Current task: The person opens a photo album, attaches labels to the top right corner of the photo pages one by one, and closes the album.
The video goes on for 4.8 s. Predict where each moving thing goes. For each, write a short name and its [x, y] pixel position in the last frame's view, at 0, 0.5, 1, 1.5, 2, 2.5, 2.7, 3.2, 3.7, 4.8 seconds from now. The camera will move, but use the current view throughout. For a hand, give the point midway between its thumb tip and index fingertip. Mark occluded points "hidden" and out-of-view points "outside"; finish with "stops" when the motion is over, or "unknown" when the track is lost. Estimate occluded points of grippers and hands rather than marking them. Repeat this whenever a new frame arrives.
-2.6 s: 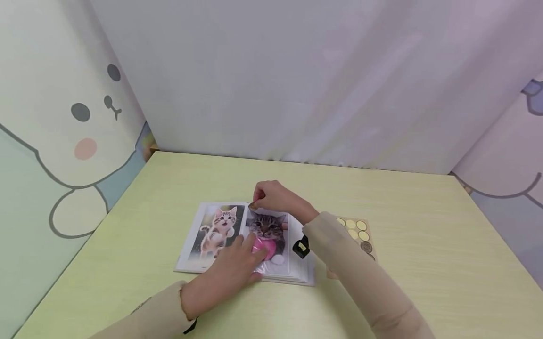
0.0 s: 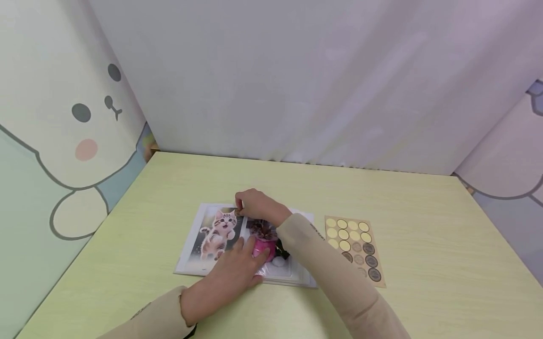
right hand: [236, 214] [235, 215] [238, 216] [279, 206] [334, 221] [357, 242] [360, 246] [359, 249] [360, 249] [362, 244]

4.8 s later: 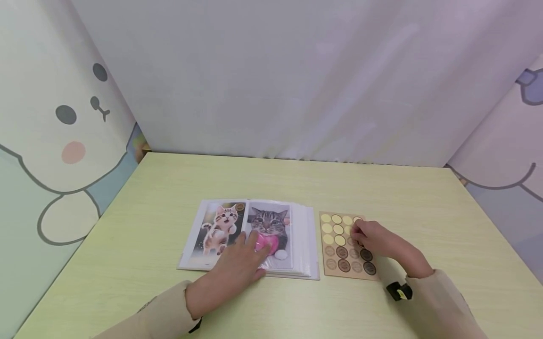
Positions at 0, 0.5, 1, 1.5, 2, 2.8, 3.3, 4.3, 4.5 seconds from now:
round tan sticker: [352, 241] [352, 241] [352, 239] [310, 218] [284, 206] stops
right hand: [357, 240] [357, 239] [356, 237] [315, 215] [287, 204] [288, 206] [285, 210] stops

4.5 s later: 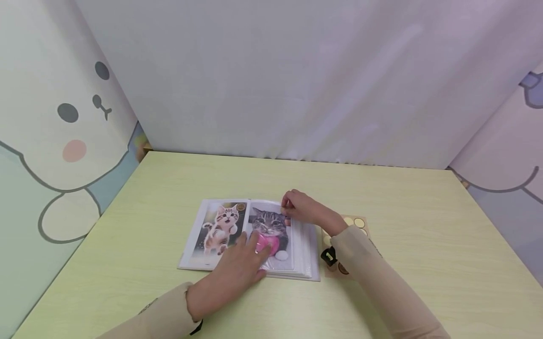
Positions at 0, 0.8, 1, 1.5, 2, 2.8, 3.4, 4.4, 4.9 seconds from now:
round tan sticker: [283, 210] [285, 210] [285, 210] [285, 210] [285, 210] [285, 210] [285, 210] [279, 197] hidden
right hand: [282, 212] [333, 212] [353, 224] [374, 243] [369, 243] unknown

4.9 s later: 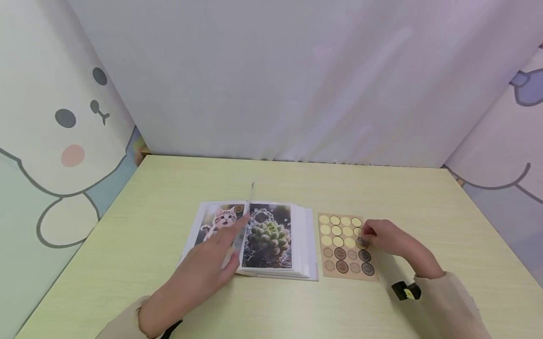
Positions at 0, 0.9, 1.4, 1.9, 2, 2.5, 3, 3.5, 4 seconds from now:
round dark brown sticker: [362, 243] [362, 243] [362, 243] [362, 243] [362, 243] [362, 243] [362, 242] [362, 242] [302, 212]
left hand: [241, 237] [207, 245] [200, 251] [200, 263] [199, 262] [231, 250] [257, 254] [258, 255] [260, 257]

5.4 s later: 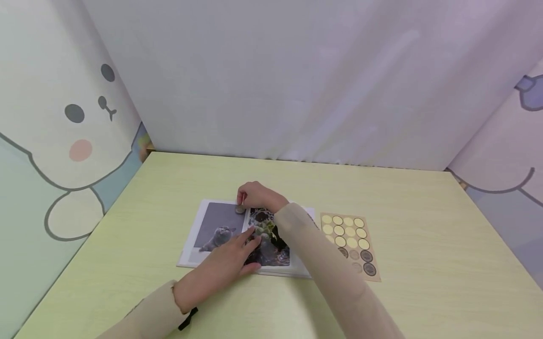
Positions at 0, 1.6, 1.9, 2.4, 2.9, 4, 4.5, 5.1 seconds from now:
right hand: [239, 206] [237, 212] [237, 211] [270, 193] [333, 217] [334, 256] [333, 250] [337, 248]

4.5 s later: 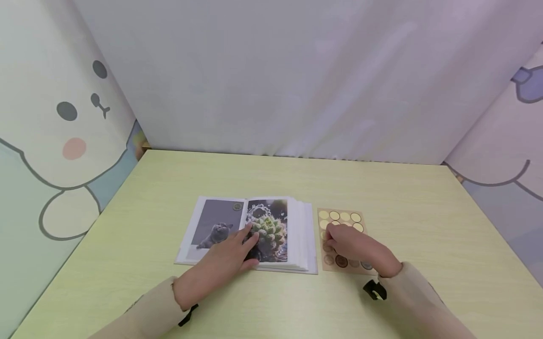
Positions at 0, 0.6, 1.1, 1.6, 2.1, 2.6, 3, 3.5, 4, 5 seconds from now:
round tan sticker: [327, 247] [328, 246] [328, 245] [327, 244] [319, 229] [291, 206] [283, 203] [282, 206] stops
right hand: [330, 246] [334, 244] [336, 242] [334, 243] [324, 226] [295, 203] [286, 200] [285, 203] [285, 203] [280, 208]

